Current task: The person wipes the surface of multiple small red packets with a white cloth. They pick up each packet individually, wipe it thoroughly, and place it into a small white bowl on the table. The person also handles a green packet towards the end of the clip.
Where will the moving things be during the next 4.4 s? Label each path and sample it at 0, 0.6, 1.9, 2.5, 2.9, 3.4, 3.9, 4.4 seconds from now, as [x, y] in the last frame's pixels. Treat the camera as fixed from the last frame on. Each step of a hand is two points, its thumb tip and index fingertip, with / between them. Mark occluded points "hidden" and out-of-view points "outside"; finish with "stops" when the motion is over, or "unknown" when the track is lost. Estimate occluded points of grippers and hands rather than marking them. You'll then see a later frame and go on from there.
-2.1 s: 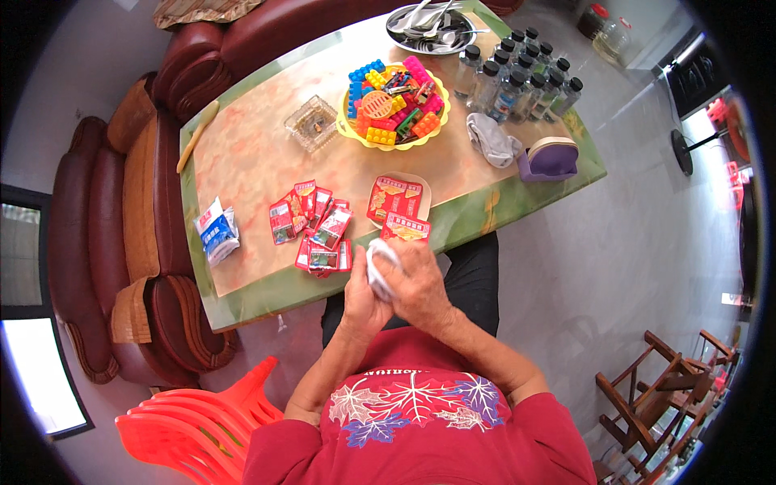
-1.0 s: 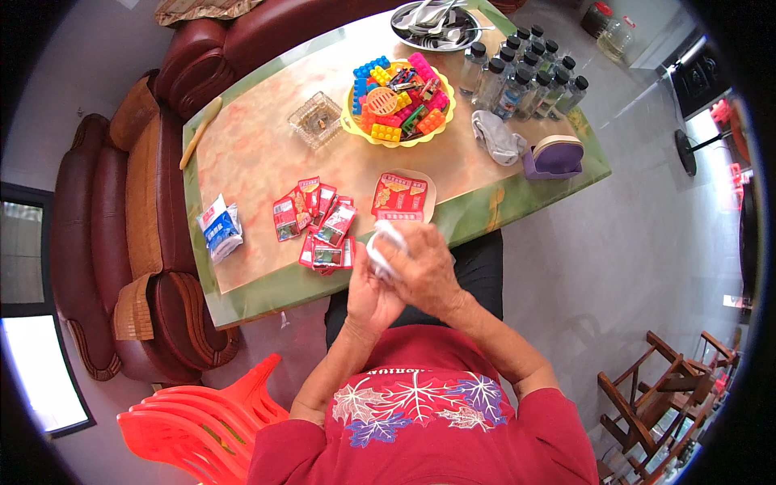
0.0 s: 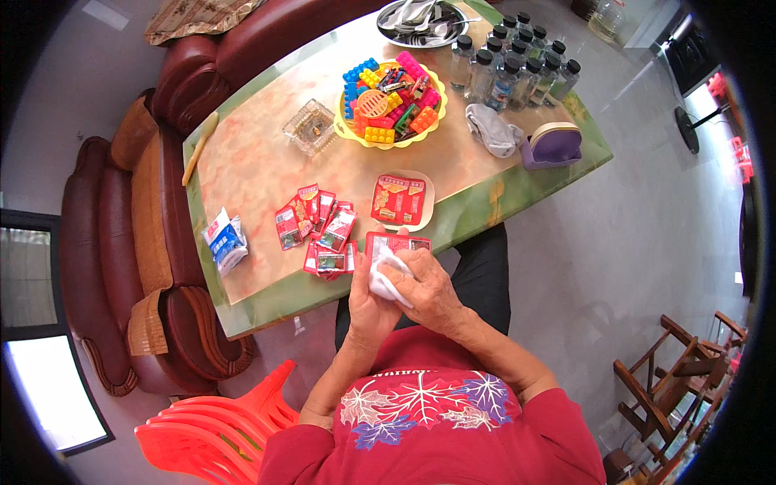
white cloth: [388, 276] [372, 257] [419, 276] [429, 269] [441, 253] [458, 274] stops
red packet: [398, 250] [380, 244] [385, 263] [402, 274] [414, 271] [407, 200] [390, 191] [390, 191]
left hand: [358, 254]/[385, 230] [352, 251]/[376, 228] [353, 252]/[375, 238] [386, 263]/[385, 250] [400, 267]/[407, 265] [395, 206]/[395, 195] [407, 206]/[395, 186] [370, 236]/[342, 222]
right hand: [392, 289]/[384, 266] [379, 273]/[370, 248] [427, 290]/[418, 270] [425, 278]/[422, 262] [439, 261]/[436, 248] [454, 277]/[454, 265] stops

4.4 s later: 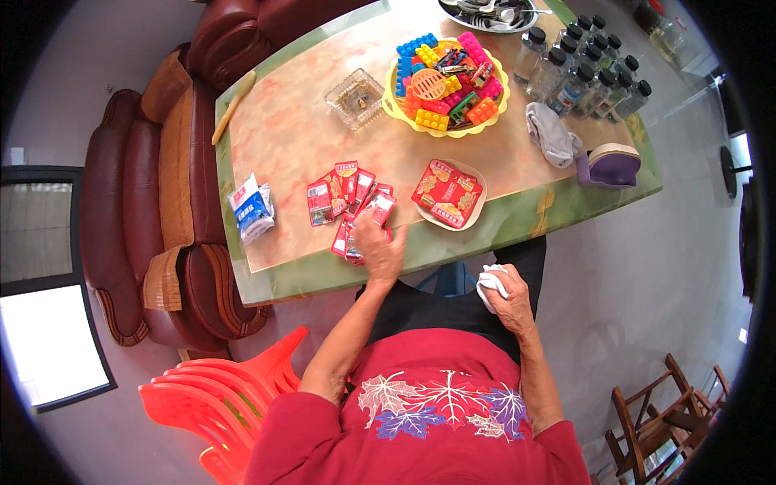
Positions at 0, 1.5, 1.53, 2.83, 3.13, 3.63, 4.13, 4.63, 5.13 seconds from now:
white cloth: [491, 286] [425, 269] [432, 264] [495, 252] [475, 250] [445, 247] [467, 237] [434, 284] [414, 275]
red packet: [375, 211] [450, 240] [454, 241] [439, 253] [456, 247] [446, 244] [432, 244] [425, 245] [432, 248]
left hand: [405, 226]/[378, 207] [410, 243]/[436, 235] [411, 245]/[437, 236] [414, 249]/[434, 233] [424, 253]/[425, 233] [419, 254]/[449, 238] [394, 244]/[426, 226] [408, 243]/[433, 229] [390, 242]/[436, 229]
right hand: [484, 288]/[486, 274] [426, 279]/[424, 254] [430, 273]/[428, 247] [485, 255]/[485, 238] [462, 253]/[472, 230] [444, 260]/[451, 231] [452, 244]/[468, 216] [443, 289]/[441, 265] [422, 286]/[415, 262]

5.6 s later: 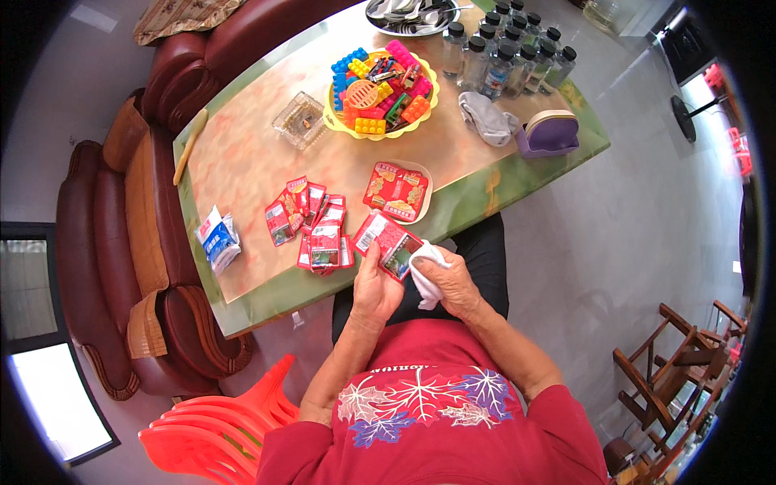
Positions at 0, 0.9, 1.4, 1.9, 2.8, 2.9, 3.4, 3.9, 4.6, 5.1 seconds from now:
white cloth: [427, 274] [452, 251] [451, 270] [465, 270] [459, 270] [457, 272] [456, 274] [373, 245] [376, 251] [392, 227]
red packet: [388, 244] [407, 266] [393, 236] [409, 189] stops
red packet: hidden hidden hidden hidden hidden hidden [313, 243] [373, 234] [368, 239] [380, 245]
left hand: [372, 241]/[385, 227] [379, 279]/[380, 279] [382, 251]/[377, 252] [409, 211]/[405, 208] [341, 249]/[303, 244] [341, 250]/[303, 244] [322, 249]/[308, 247] [352, 240]/[389, 225] [349, 244]/[386, 223] [366, 243]/[383, 222]
right hand: [420, 259]/[415, 252] [436, 268]/[439, 249] [444, 261]/[441, 256] [459, 262]/[458, 255] [454, 262]/[453, 255] [454, 262]/[453, 254] [450, 265]/[449, 257] [381, 257]/[374, 232] [382, 271]/[379, 231] [396, 236]/[389, 207]

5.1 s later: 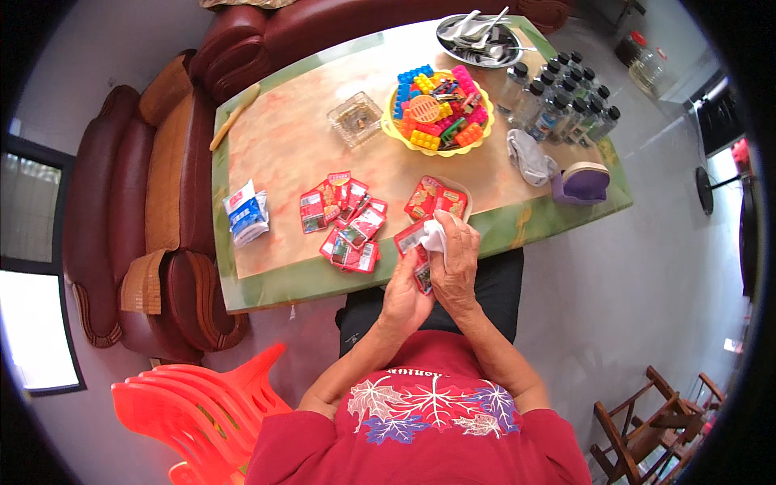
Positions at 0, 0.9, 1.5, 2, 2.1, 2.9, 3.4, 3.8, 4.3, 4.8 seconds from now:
white cloth: [434, 238] [394, 286] [405, 241] [438, 223] [435, 236] [397, 269] [441, 247] [413, 264] [444, 295] [452, 297]
red packet: [417, 252] [415, 246] [440, 241] [428, 255] [427, 251] [409, 245] [425, 261] [428, 248] [427, 219] [441, 195]
left hand: [406, 248]/[424, 232] [380, 257]/[404, 244] [392, 239]/[427, 226] [396, 245]/[422, 232] [393, 243]/[419, 230] [368, 245]/[409, 233] [407, 255]/[415, 248] [400, 257]/[412, 253] [407, 223]/[410, 219] [421, 203]/[420, 203]
right hand: [435, 247]/[437, 219] [398, 297]/[395, 267] [406, 261]/[413, 230] [434, 244]/[436, 216] [435, 254]/[438, 227] [400, 287]/[397, 263] [440, 259]/[437, 234] [421, 282]/[415, 261] [447, 307]/[441, 293] [455, 309]/[450, 294]

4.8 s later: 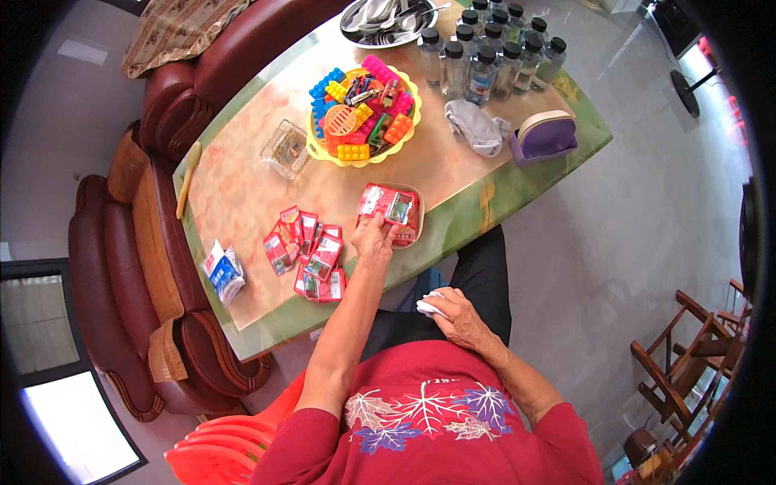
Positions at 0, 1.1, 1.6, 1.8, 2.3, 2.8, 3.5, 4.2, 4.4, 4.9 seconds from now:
white cloth: [429, 304] [423, 310] [427, 310] [424, 298] [368, 285] [360, 274] [381, 297] [391, 264] [360, 299] [387, 254]
red packet: [324, 255] [324, 255] [308, 257] [311, 250] [369, 264] [371, 266] [359, 277] [381, 296] [378, 281] [366, 280]
left hand: [378, 211]/[378, 211] [341, 266]/[312, 257] [318, 252]/[310, 244] [311, 257]/[318, 250] [349, 269]/[375, 258] [349, 276]/[383, 256] [355, 275]/[370, 264] [354, 287]/[393, 266] [331, 286]/[388, 262] [349, 276]/[376, 250]
right hand: [436, 315]/[427, 302] [430, 317]/[420, 306] [432, 317]/[422, 305] [428, 299]/[420, 280] [375, 303]/[368, 283] [372, 290]/[360, 271] [386, 305]/[377, 282] [390, 281]/[385, 257] [373, 314]/[359, 296] [394, 272]/[389, 241]

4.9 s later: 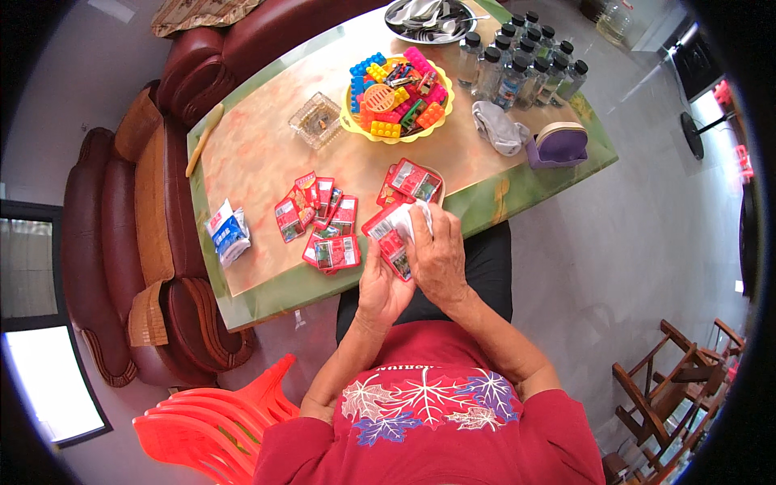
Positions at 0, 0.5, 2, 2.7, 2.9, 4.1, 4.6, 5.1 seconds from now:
white cloth: [412, 221] [392, 272] [432, 285] [429, 261] [419, 263] [461, 256] [459, 272] [456, 277]
red packet: [393, 240] [402, 243] [395, 251] [396, 243] [400, 241] [411, 209] stops
left hand: [371, 239]/[399, 218] [368, 244]/[412, 230] [395, 250]/[394, 236] [391, 242]/[393, 233] [391, 238]/[394, 231] [403, 219]/[401, 223] [405, 216]/[406, 227] [342, 259]/[312, 255]
right hand: [415, 240]/[417, 207] [400, 283]/[388, 261] [424, 278]/[418, 272] [420, 251]/[413, 248] [411, 252]/[406, 250] [459, 246]/[458, 246] [457, 262]/[455, 263] [452, 268]/[451, 269]

